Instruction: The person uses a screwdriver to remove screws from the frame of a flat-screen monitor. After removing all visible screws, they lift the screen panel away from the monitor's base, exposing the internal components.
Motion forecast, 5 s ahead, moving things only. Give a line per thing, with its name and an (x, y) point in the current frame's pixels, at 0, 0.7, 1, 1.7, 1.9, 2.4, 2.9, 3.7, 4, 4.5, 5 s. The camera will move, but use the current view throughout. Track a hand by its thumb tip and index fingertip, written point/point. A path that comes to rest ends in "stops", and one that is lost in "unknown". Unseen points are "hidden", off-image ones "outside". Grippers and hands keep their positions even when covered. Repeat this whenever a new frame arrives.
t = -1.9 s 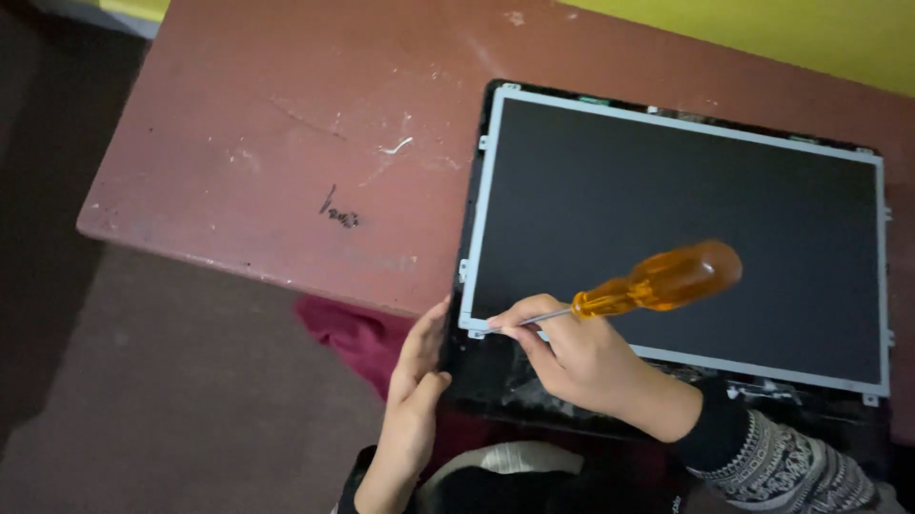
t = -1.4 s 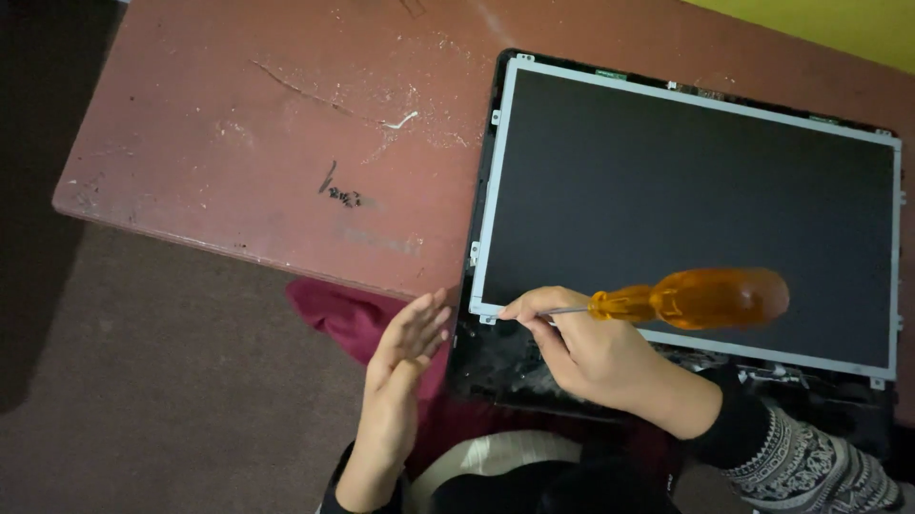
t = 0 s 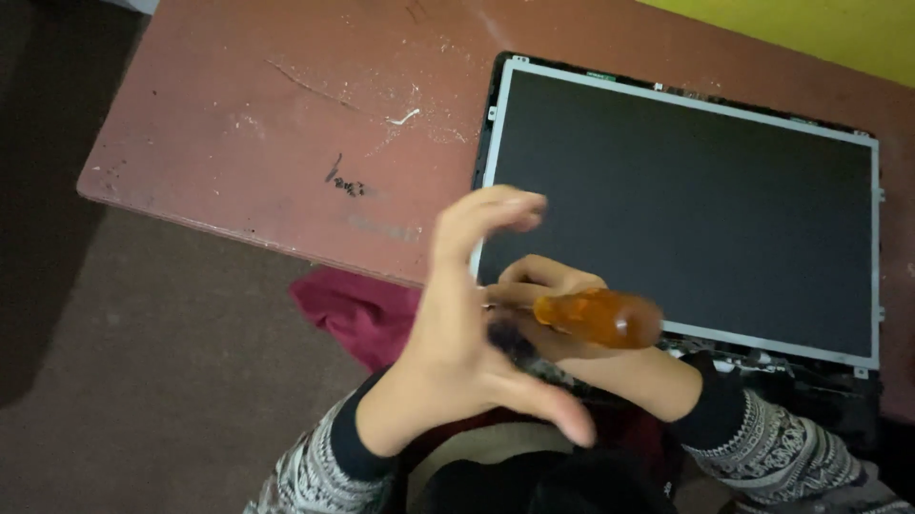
screwdriver with orange handle: (575, 314) (542, 304) (572, 255) (565, 257) (571, 258) (578, 265) (604, 295) (656, 151) (643, 143) (646, 139) (640, 134)
flat-screen monitor: (683, 240) (683, 240) (679, 237) (679, 236) (678, 236) (680, 234) (641, 228) stops
small dark screw: hidden hidden hidden hidden hidden hidden (488, 299) (395, 203) (391, 209) hidden hidden
left hand: (576, 442)/(526, 208) (429, 324)/(434, 307) (446, 332)/(447, 312) (446, 331)/(447, 311) (447, 331)/(448, 311) (451, 320)/(446, 295) (484, 304)/(486, 298) (389, 211)/(398, 206) (385, 209)/(389, 224) (389, 212)/(359, 181) (384, 226)/(368, 198)
right hand: (491, 309)/(489, 313) (506, 312)/(487, 299) (497, 302)/(499, 282) (495, 287)/(501, 284) (512, 289)/(484, 278) (512, 289)/(490, 290) (509, 295)/(491, 298) (539, 184)/(540, 180) (534, 189)/(532, 180) (532, 181)/(531, 175) (526, 178)/(526, 174)

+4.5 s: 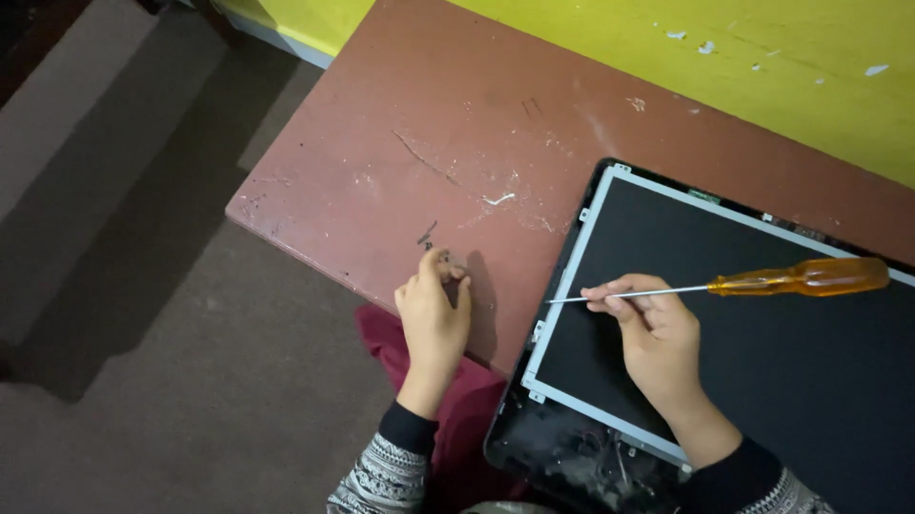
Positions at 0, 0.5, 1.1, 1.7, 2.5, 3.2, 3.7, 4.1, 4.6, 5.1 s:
screwdriver with orange handle: (741, 284) (734, 279) (738, 321) (715, 372) (660, 358) (623, 427) (572, 380) (606, 360) (646, 363) (594, 372)
flat-screen monitor: (722, 371) (722, 371) (758, 383) (749, 361) (765, 395) stops
left hand: (466, 285)/(446, 253) (459, 297)/(450, 269) (539, 410)/(537, 368) (541, 433)/(534, 389) (597, 353)/(687, 335) (623, 460)/(621, 343) (585, 379)/(550, 392) (578, 373)/(596, 374) (611, 427)/(582, 354) (581, 378)/(576, 393)
right hand: (611, 294)/(610, 288) (606, 291)/(607, 287) (600, 331)/(596, 327) (584, 367)/(559, 370) (575, 394)/(568, 390) (548, 398)/(537, 363) (562, 399)/(580, 410) (550, 389)/(554, 392) (555, 373)/(552, 371) (558, 369)/(565, 388)

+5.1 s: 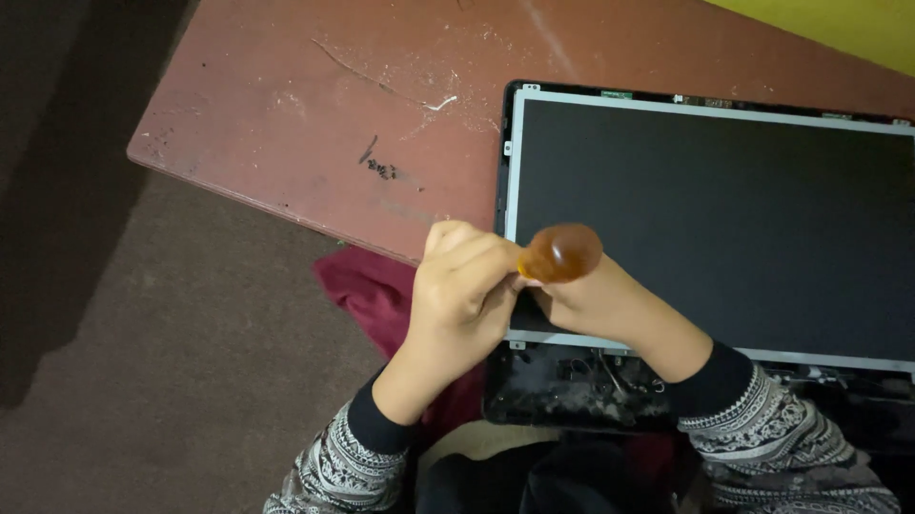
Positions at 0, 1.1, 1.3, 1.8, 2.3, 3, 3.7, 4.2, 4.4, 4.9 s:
screwdriver with orange handle: (545, 261) (574, 253) (610, 202) (548, 254) (602, 219) (609, 247) (639, 201) (699, 248) (663, 267) (650, 247)
left hand: (530, 265)/(526, 279) (549, 267)/(525, 269) (561, 267)/(532, 252) (533, 263)/(507, 265) (527, 278)/(504, 241) (487, 290)/(486, 278) (505, 269)/(502, 267) (401, 198)/(396, 197) (419, 188)/(411, 189) (411, 183)/(411, 169)
right hand: (511, 270)/(520, 287) (511, 292)/(518, 300) (512, 266)/(525, 279) (528, 277)/(534, 294) (526, 276)/(499, 248) (521, 278)/(486, 255) (533, 258)/(518, 255) (570, 200)/(569, 210) (553, 209)/(551, 219) (552, 202)/(546, 215)

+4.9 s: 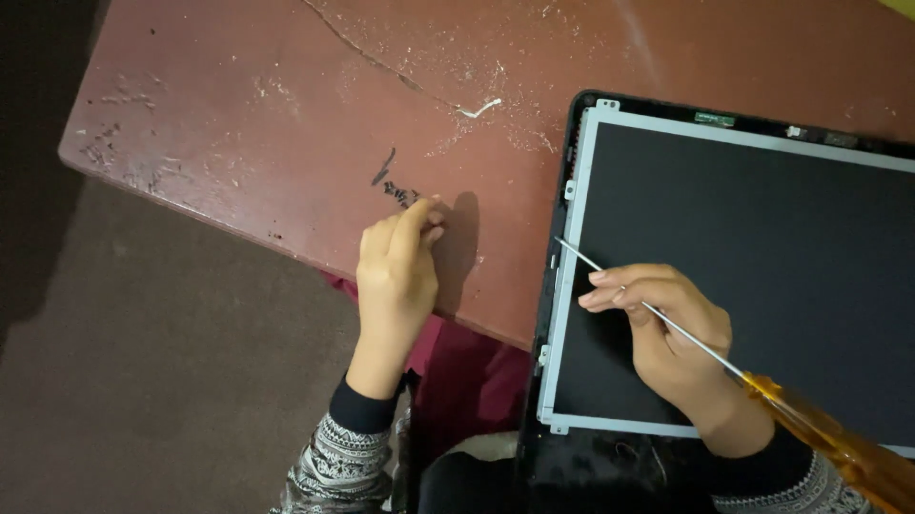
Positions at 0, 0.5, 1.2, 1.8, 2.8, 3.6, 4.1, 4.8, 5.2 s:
screwdriver with orange handle: (765, 391) (769, 376) (798, 284) (750, 388) (640, 400) (666, 385) (682, 404) (677, 348) (696, 337)
flat-screen monitor: (765, 307) (765, 307) (796, 309) (794, 297) stops
left hand: (435, 221)/(436, 206) (409, 229)/(409, 205) outside/(552, 420) (576, 474)/(556, 406) (707, 512)/(591, 497) (386, 496)/(321, 373) (552, 366)/(561, 361) (536, 366)/(524, 339) (533, 346)/(529, 352)
right hand: (627, 290)/(615, 302) (638, 283)/(626, 296) (639, 313)/(647, 312) (591, 367)/(582, 378) (574, 355)/(608, 366) (564, 389)/(552, 381) (590, 433)/(557, 376) (580, 376)/(511, 356) (559, 362)/(549, 357)

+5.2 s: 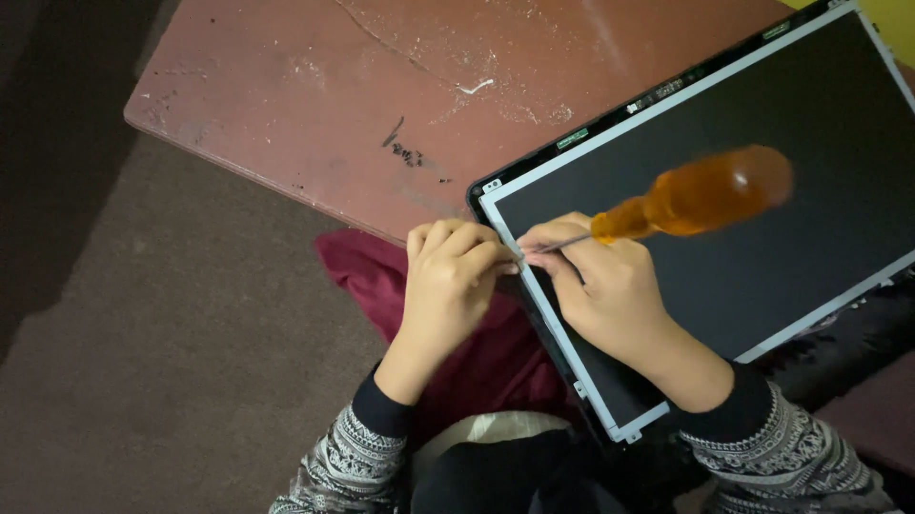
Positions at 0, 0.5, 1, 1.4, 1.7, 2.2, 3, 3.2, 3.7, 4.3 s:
screwdriver with orange handle: (639, 216) (666, 202) (663, 269) (795, 203) (764, 176) (754, 162) (752, 151) (753, 147) (754, 146) (797, 141)
left hand: (513, 260)/(510, 263) (513, 263)/(504, 263) (499, 255)/(498, 255) (422, 221)/(426, 211) (437, 189)/(420, 188) (394, 156)/(392, 150) (449, 171)/(444, 170) (446, 170)/(449, 167) (442, 170)/(446, 179) (495, 213)/(486, 176)
right hand: (532, 253)/(523, 244) (527, 252)/(527, 234) (534, 272)/(504, 263) (628, 197)/(638, 185) (624, 179)/(634, 166) (622, 175)/(626, 165) (618, 172)/(621, 164) (617, 169)/(621, 160) (616, 166)/(619, 157) (659, 142)/(670, 138)

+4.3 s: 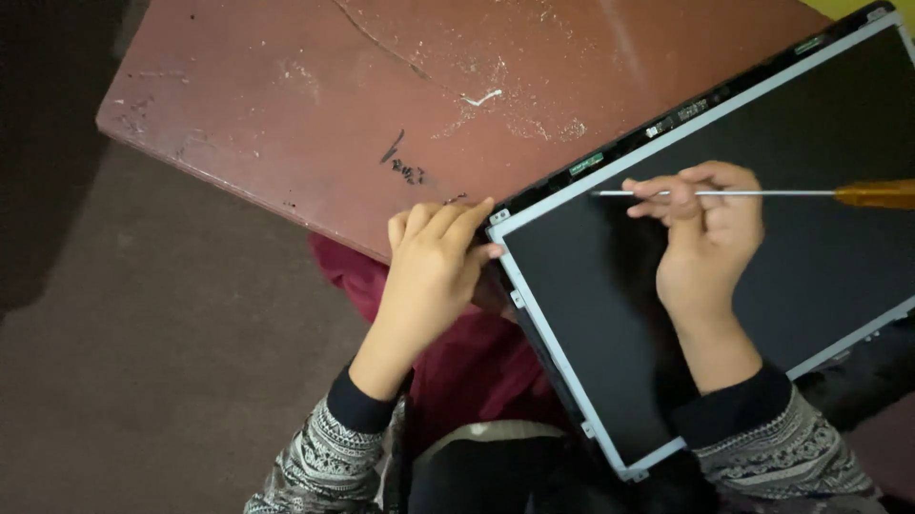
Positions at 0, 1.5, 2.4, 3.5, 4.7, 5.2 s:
screwdriver with orange handle: (836, 194) (705, 293) (603, 360) (545, 382) (671, 288) (667, 219)
flat-screen monitor: (758, 264) (772, 282) (791, 314) stops
left hand: (499, 245)/(491, 203) (500, 353)/(490, 327) (652, 459)/(581, 416) (591, 414)/(580, 409) (504, 350)/(511, 324) (499, 329)/(496, 324)
right hand: (682, 181)/(692, 174) (546, 317)/(547, 306) (529, 306)/(508, 296) (537, 368)/(515, 375) (548, 339)/(528, 326) (549, 304)/(538, 283)

